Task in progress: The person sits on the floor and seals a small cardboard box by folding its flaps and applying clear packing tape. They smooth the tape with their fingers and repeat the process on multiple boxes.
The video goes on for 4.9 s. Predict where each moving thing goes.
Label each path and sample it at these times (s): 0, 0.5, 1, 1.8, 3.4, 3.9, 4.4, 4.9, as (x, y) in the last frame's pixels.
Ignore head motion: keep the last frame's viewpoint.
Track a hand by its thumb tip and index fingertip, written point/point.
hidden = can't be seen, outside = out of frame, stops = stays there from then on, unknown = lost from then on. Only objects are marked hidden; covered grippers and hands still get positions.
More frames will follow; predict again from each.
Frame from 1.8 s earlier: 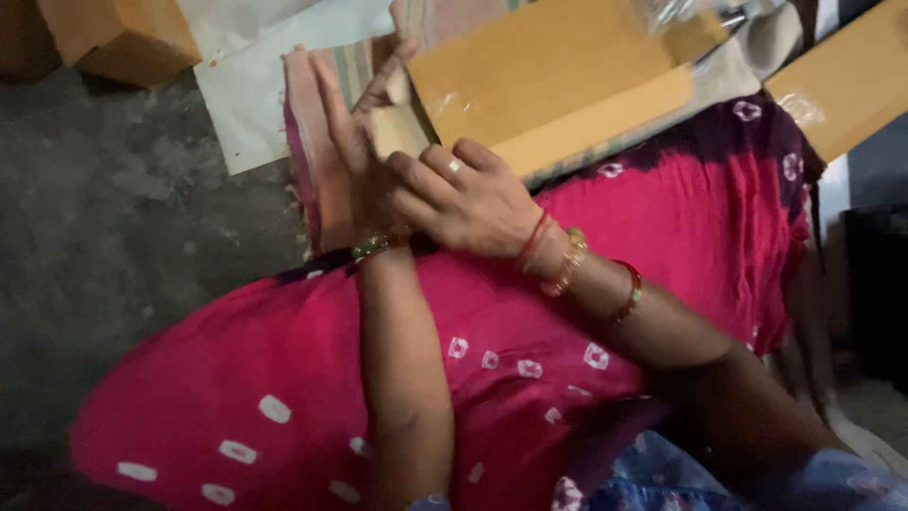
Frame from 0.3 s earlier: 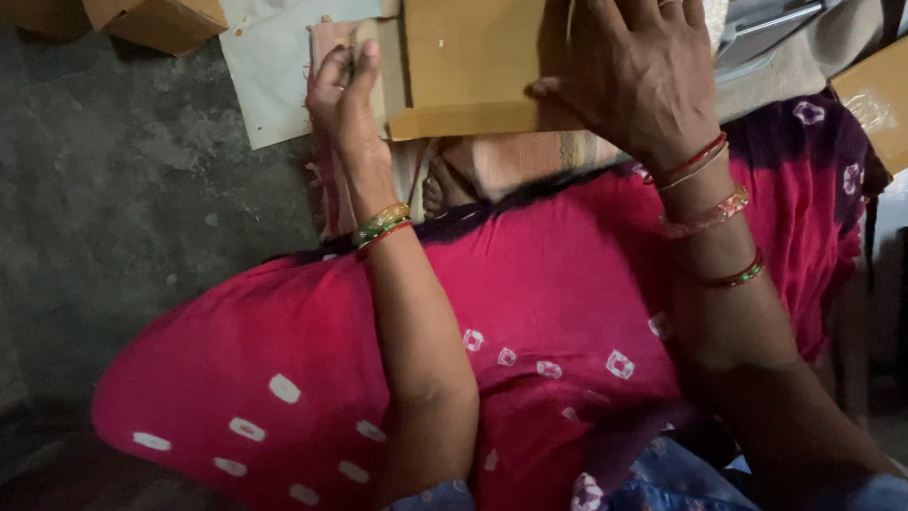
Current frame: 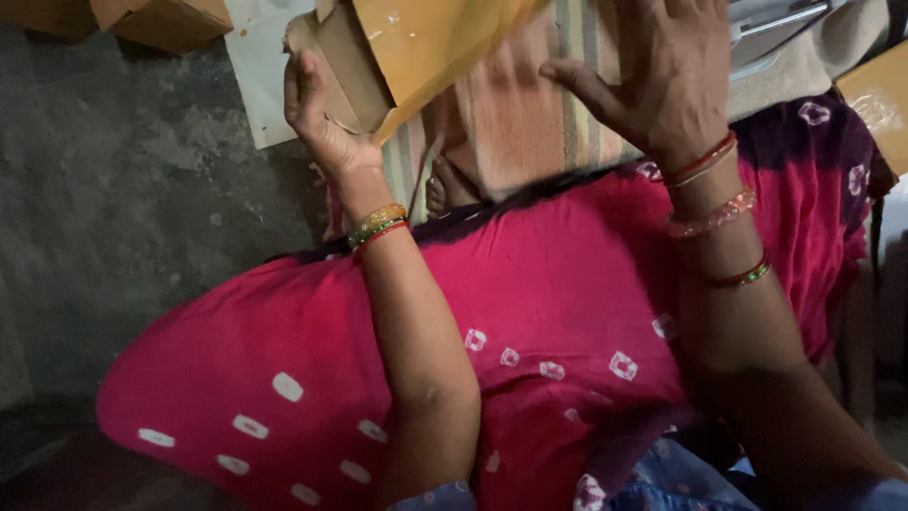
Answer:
small brown cardboard box: (423, 54) (510, 68) (462, 91) (468, 81) (569, 124) (577, 131) (583, 127) (572, 126)
left hand: (309, 64)/(309, 35) (521, 144)/(527, 111) (370, 51)/(378, 20) (431, 69)/(438, 37) (538, 151)/(565, 100) (544, 163)/(567, 107) (546, 167)/(577, 107) (547, 136)/(568, 100)
right hand: (571, 70)/outside (571, 43)/(584, 9) (539, 91)/(530, 27) (455, 163)/(540, 20) (687, 13)/outside outside (674, 0)/outside (691, 13)/outside

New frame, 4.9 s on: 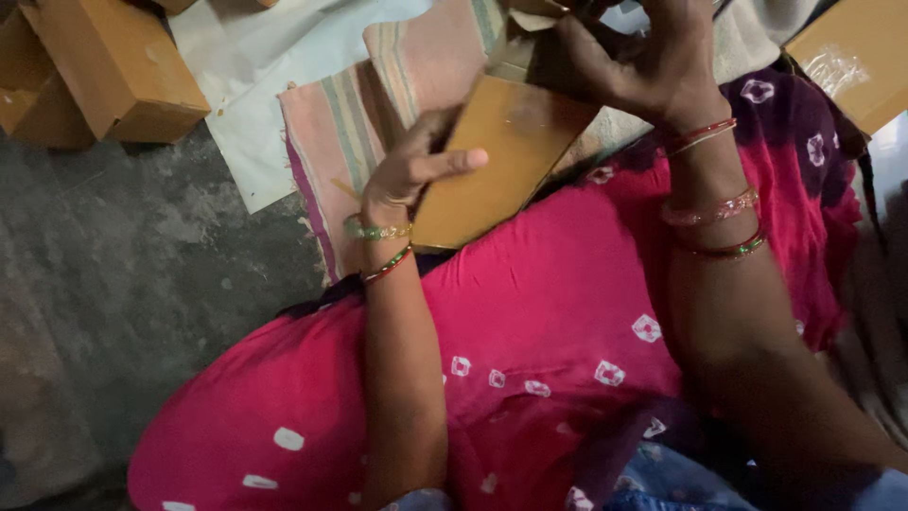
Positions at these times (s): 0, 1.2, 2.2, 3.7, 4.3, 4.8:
small brown cardboard box: (499, 149) (478, 113) (463, 99) (461, 100) (463, 78) (477, 85)
left hand: (477, 163)/(498, 124) (427, 12)/outside outside outside outside outside
right hand: (582, 30)/outside outside (457, 64)/outside (473, 68)/outside (498, 15)/outside (508, 23)/outside

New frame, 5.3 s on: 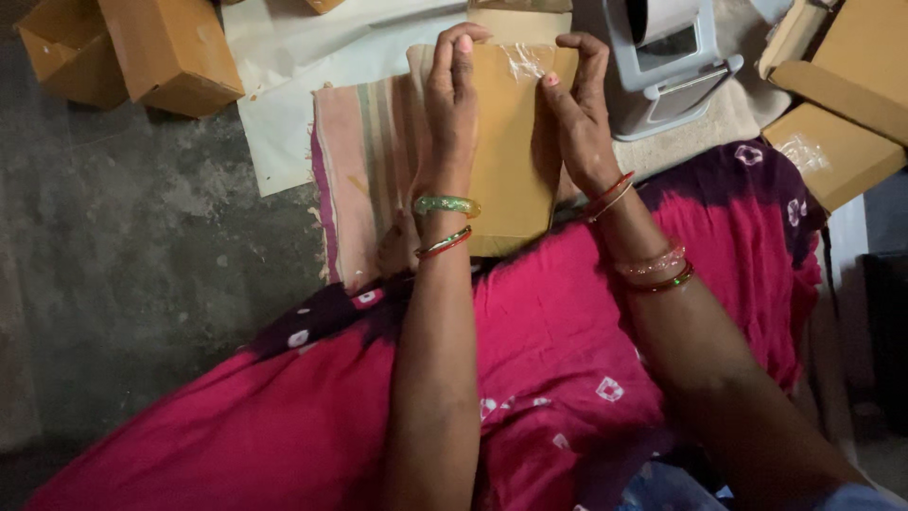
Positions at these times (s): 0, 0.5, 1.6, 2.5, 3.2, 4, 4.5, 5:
left hand: (464, 40)/(483, 37) (468, 41)/(480, 51) (470, 54)/(497, 48) (486, 58)/(479, 24) (512, 65)/(511, 45) (518, 72)/(507, 45) (487, 49)/(472, 29) (484, 42)/(467, 26)
right hand: (549, 81)/(561, 40) (558, 72)/(559, 73) (559, 67)/(563, 61) (560, 68)/(566, 55) (577, 71)/(580, 63) (563, 83)/(568, 66) (696, 38)/(720, 53) (740, 58)/(739, 71)

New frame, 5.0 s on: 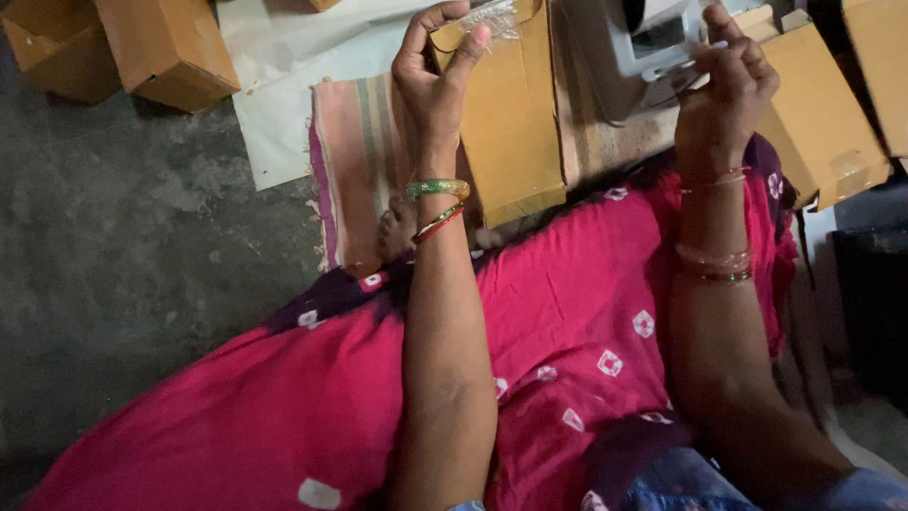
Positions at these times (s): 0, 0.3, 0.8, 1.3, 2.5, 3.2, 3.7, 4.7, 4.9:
small brown cardboard box: (508, 114) (512, 111) (513, 105) (519, 108) (524, 113) (523, 124) (521, 133) (487, 115) (507, 115)
left hand: (481, 29)/(464, 14) (483, 30)/(467, 12) (473, 26)/(466, 20) (484, 34)/(486, 21) (494, 39)/(495, 23) (497, 37)/(491, 33) (515, 57)/(495, 45) (458, 63)/(435, 55) (458, 56)/(443, 48)
right hand: (716, 51)/(715, 63) (710, 66)/(715, 76) (686, 85)/(705, 92) (712, 92)/(718, 94) (538, 46)/(588, 4) (554, 30)/(554, 31) (550, 50)/(559, 50) (535, 116)/(523, 61) (517, 131)/(524, 71)

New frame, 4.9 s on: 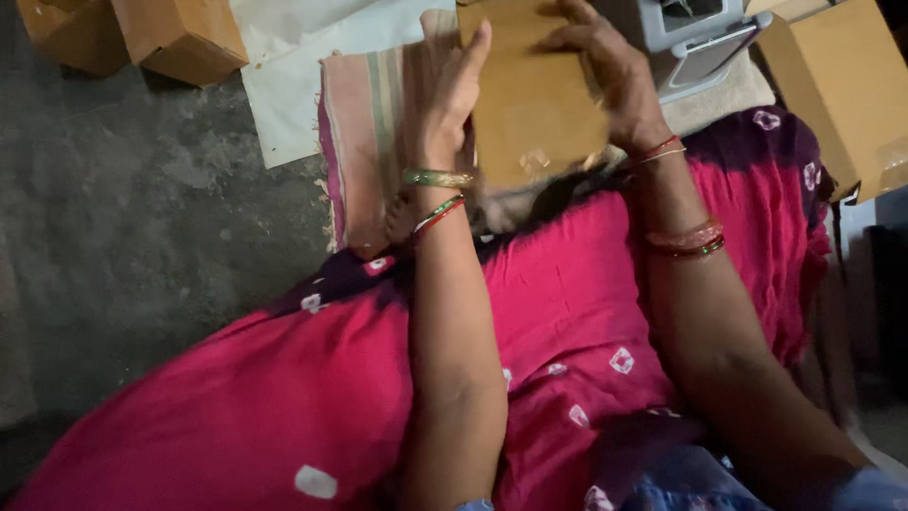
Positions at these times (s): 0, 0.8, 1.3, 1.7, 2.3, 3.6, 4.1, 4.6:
small brown cardboard box: (536, 88) (548, 74) (546, 79) (548, 84) (547, 84) (529, 81) (535, 78) (538, 81)
left hand: (486, 21)/(470, 12) outside (495, 8)/outside (505, 12)/(496, 19) (500, 16)/outside (522, 10)/outside (529, 13)/outside (536, 14)/(515, 2)
right hand: (546, 106)/(557, 39) (577, 46)/outside (581, 62)/outside (591, 63)/outside (615, 39)/outside (603, 88)/(616, 84) (672, 44)/(692, 37) (710, 5)/(730, 7)

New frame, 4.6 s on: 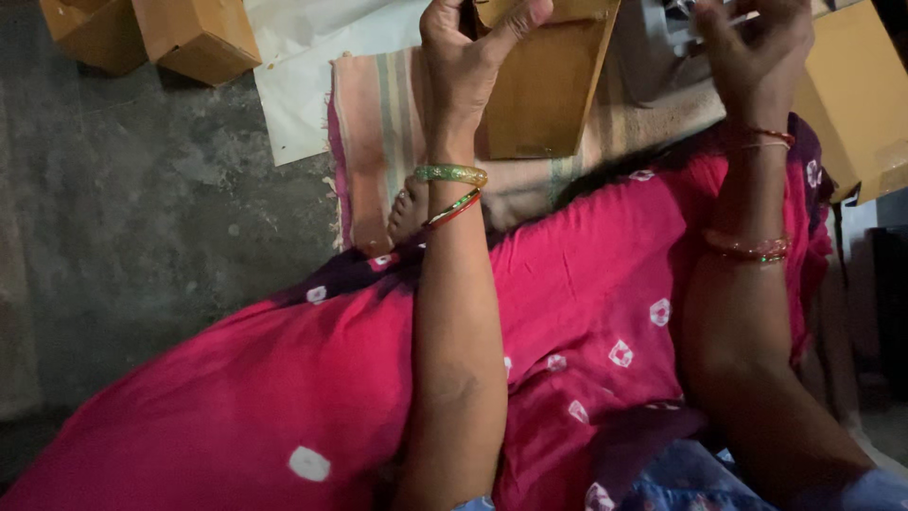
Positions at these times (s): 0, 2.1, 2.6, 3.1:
right hand: (715, 3)/(735, 5) (733, 63)/(744, 64) (740, 57)/(758, 61) (773, 69)/(788, 69)

